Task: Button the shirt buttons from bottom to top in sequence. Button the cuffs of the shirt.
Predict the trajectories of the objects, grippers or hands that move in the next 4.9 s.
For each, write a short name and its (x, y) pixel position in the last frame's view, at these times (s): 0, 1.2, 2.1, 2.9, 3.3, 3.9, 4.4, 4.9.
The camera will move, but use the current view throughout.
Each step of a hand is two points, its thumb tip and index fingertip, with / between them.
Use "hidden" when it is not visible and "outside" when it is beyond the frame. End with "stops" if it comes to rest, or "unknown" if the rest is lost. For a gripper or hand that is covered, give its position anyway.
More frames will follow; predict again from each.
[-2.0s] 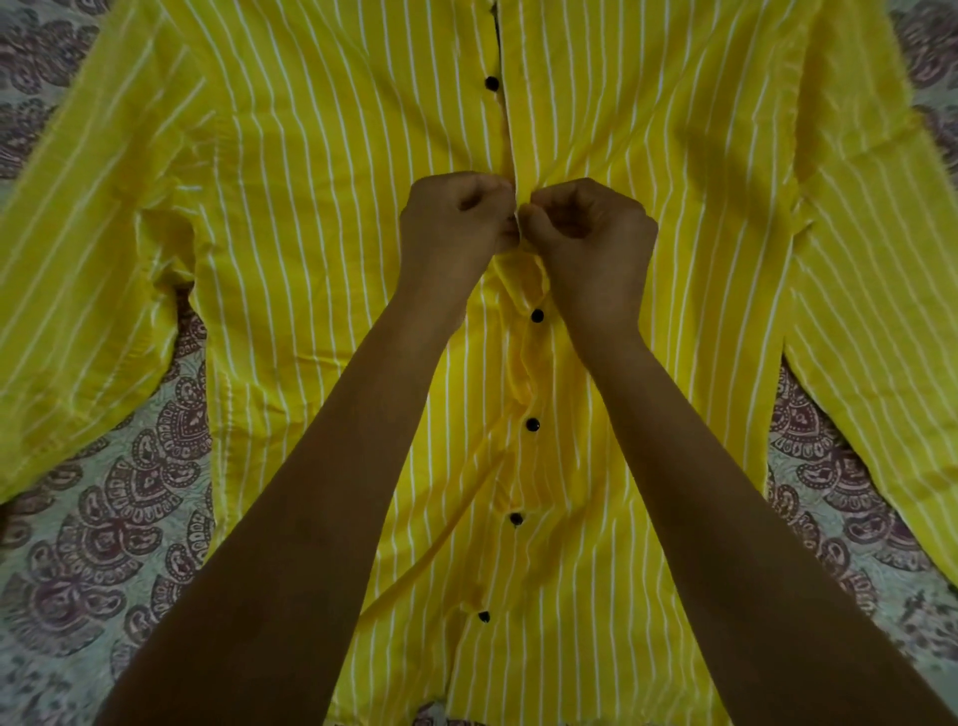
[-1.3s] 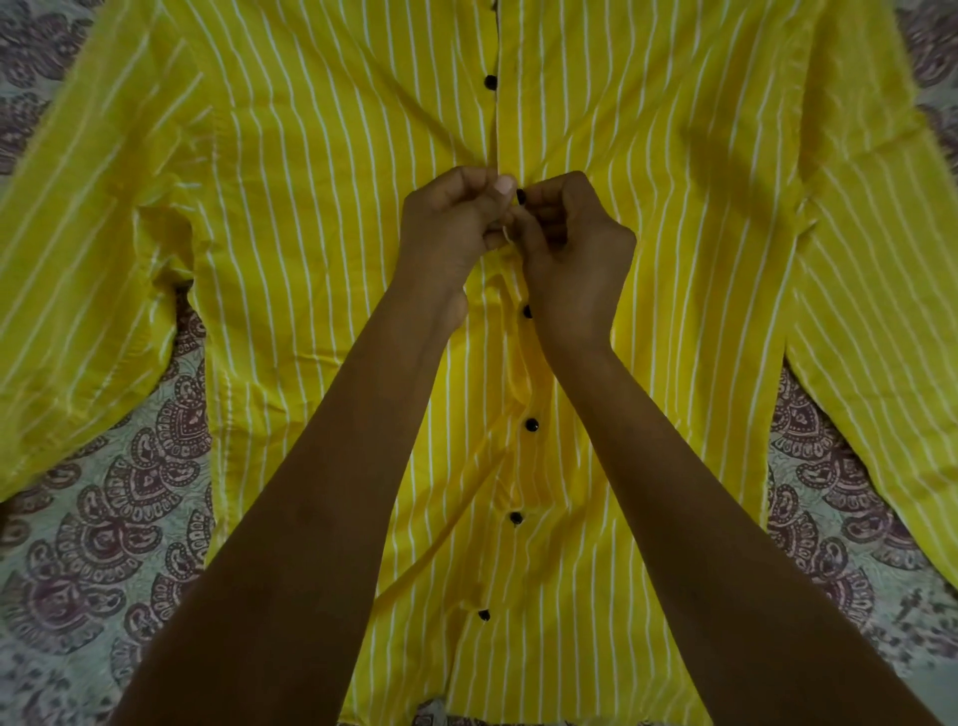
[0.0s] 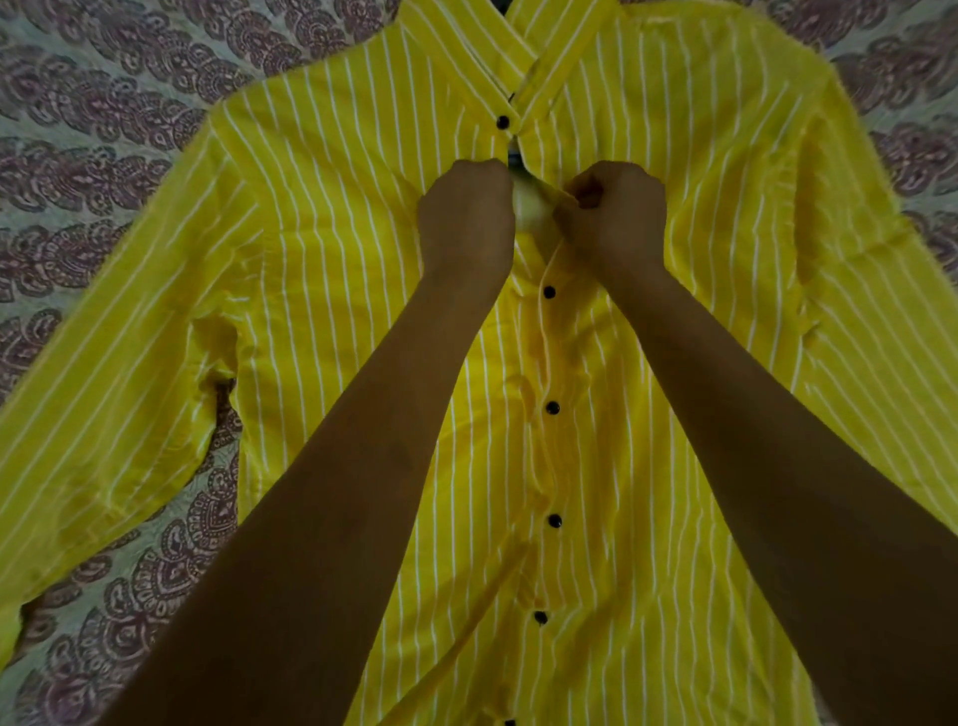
left hand: (491, 196)/(490, 186) (505, 182)/(515, 174) (506, 197)/(505, 190) (465, 43)/outside outside (517, 290)/(506, 244) (670, 674)/(682, 600) outside
right hand: (562, 209)/(566, 199) (531, 202)/(523, 196) (530, 211)/(527, 213) (546, 65)/outside outside (625, 321)/(641, 257) outside/(867, 680) outside

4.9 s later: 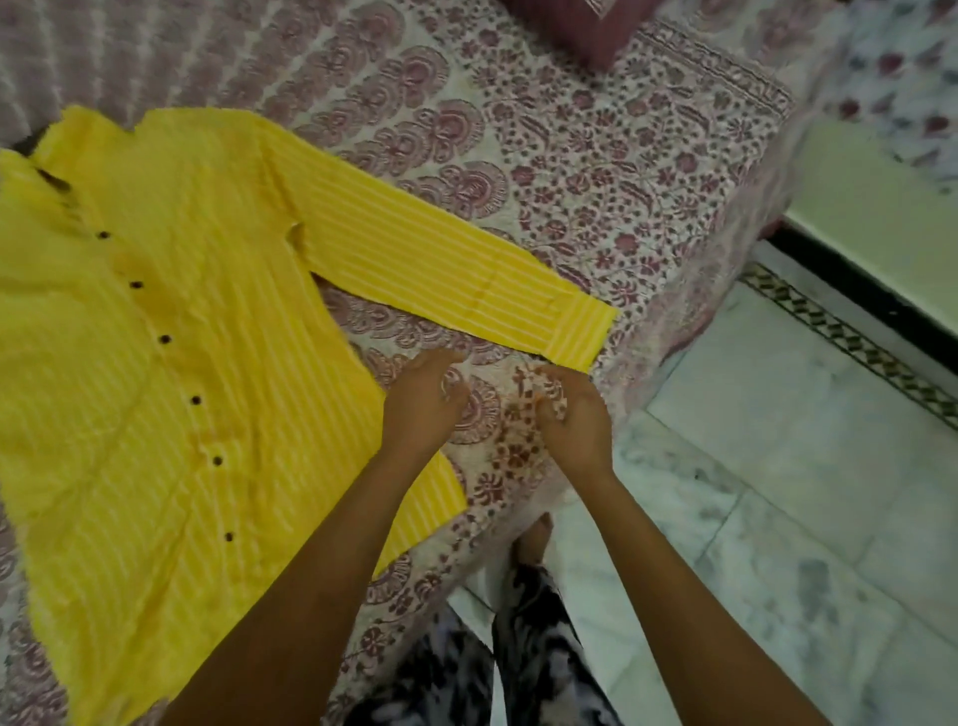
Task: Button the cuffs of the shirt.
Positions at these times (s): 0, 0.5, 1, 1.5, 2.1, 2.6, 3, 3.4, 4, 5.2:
yellow striped shirt: (157, 344) (200, 355) (192, 351) (171, 301) (211, 317) (211, 310) (211, 311) (213, 311) (206, 311) (203, 312)
left hand: (467, 380)/(464, 351) (549, 370)/(560, 330) (534, 296)/(534, 304) (489, 258)/(487, 249) (558, 309)/(551, 294) (551, 270)/(550, 270) (545, 281)/(553, 278) (547, 288)/(543, 293) (543, 289)/(540, 296) (531, 320)/(529, 320)
right hand: (543, 393)/(547, 366) (587, 353)/(602, 335) (569, 325)/(563, 322) (544, 303)/(541, 308) (557, 311)/(553, 308) (562, 295)/(554, 293) (563, 294)/(555, 293) (557, 301)/(552, 297) (555, 301)/(548, 295) (535, 312)/(532, 311)

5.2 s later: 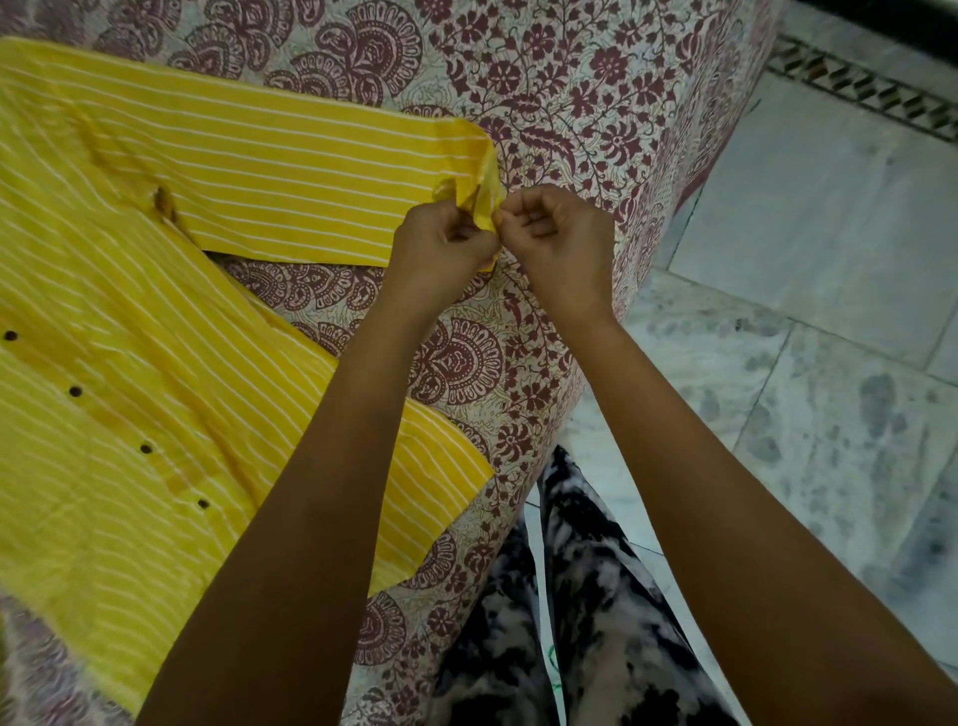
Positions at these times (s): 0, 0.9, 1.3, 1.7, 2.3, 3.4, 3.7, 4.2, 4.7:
yellow striped shirt: (97, 347) (104, 348) (102, 348) (82, 348) (105, 351) (92, 425) stops
left hand: (502, 232)/(500, 230) (437, 193)/(453, 185) (507, 187)/(495, 194) (490, 193)/(482, 196) (540, 272)/(544, 249) (341, 703)/(280, 617) outside outside outside
right hand: (504, 216)/(502, 216) (507, 222)/(503, 231) (509, 204)/(502, 211) (526, 148)/(490, 185) (593, 214)/(577, 215) outside/(438, 580) outside outside outside

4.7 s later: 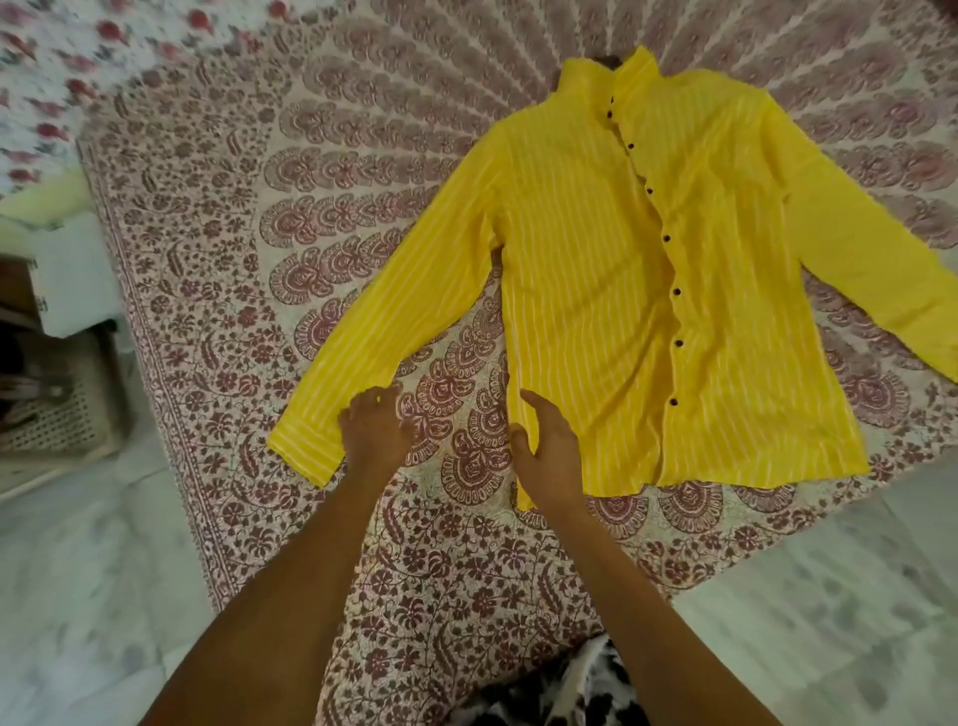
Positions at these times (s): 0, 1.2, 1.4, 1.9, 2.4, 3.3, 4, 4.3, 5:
yellow striped shirt: (653, 257) (652, 253) (654, 250) (657, 249) (658, 258) (661, 289) (662, 292) (663, 296) (661, 300)
left hand: (412, 421)/(394, 387) (378, 414)/(386, 385) (421, 448)/(436, 440) (483, 490)/(476, 471) (514, 439)/(511, 443) (511, 432)/(506, 433) (496, 432)/(501, 431) (497, 430)/(507, 437) (487, 429)/(483, 423)
right hand: (515, 420)/(524, 391) (480, 429)/(477, 430) (521, 429)/(523, 433) (538, 442)/(537, 441) (530, 447)/(525, 448) (517, 436)/(512, 440) (514, 438)/(512, 441) (508, 437)/(509, 441) (502, 436)/(500, 441)

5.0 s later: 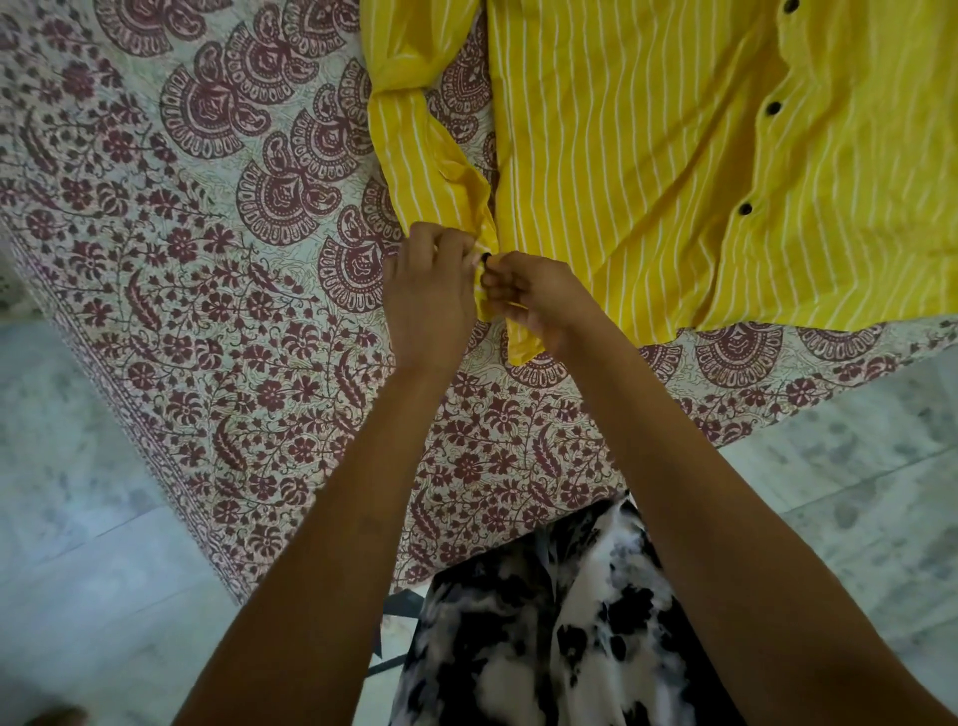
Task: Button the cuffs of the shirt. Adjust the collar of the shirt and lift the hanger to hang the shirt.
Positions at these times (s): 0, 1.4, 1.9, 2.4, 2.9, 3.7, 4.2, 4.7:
yellow striped shirt: (741, 54) outside outside outside outside outside outside (702, 31)
left hand: (465, 255)/(459, 247) (429, 276)/(424, 269) (321, 300)/(299, 298) (316, 299)/(273, 266) (506, 70)/outside outside outside outside
right hand: (488, 265)/(484, 272) (447, 290)/(462, 277) (381, 347)/(385, 351) (429, 301)/(418, 306) (751, 95)/(766, 45) outside outside outside

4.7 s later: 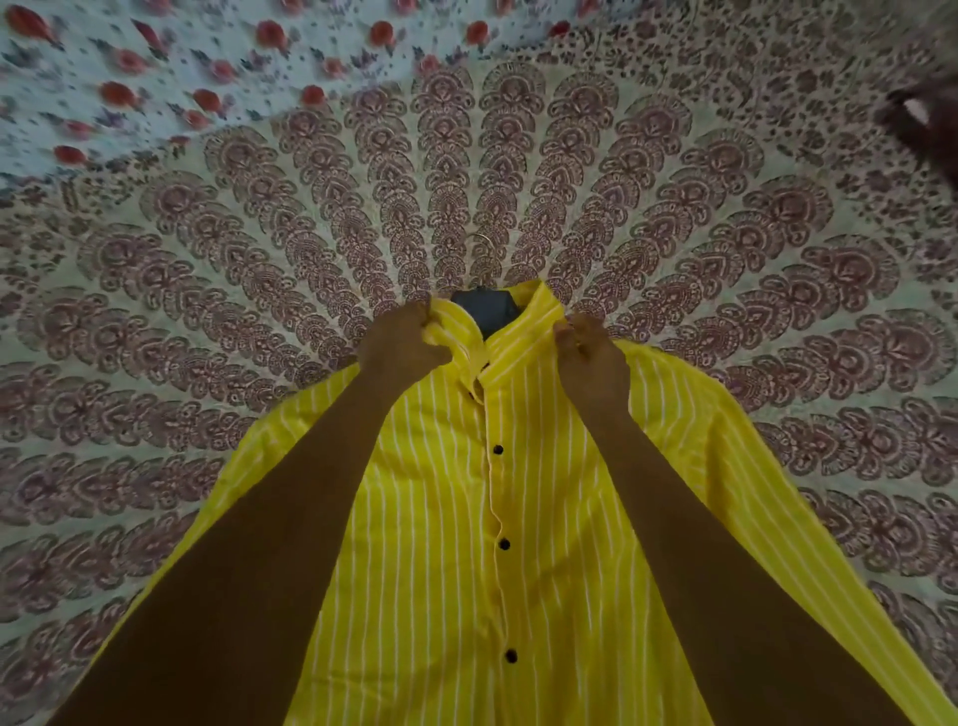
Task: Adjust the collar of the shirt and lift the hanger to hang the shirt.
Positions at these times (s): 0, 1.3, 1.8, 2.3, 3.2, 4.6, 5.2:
yellow striped shirt: (501, 629) outside outside outside (495, 723) outside outside
black hanger with metal hook: (485, 307) (494, 434) (494, 428) (505, 455) (500, 439) (507, 475) (497, 612)
left hand: (448, 353)/(427, 318) (449, 471)/(427, 417) (452, 471)/(428, 412) (448, 484)/(419, 438) (448, 485)/(425, 441) (489, 441)/(463, 478) (427, 509)/(438, 498)
right hand: (561, 326)/(569, 323) (544, 431)/(598, 432) (495, 484)/(568, 446) (605, 465)/(604, 481) (574, 551)/(576, 553) (536, 494)/(552, 437) (530, 523)/(534, 554)

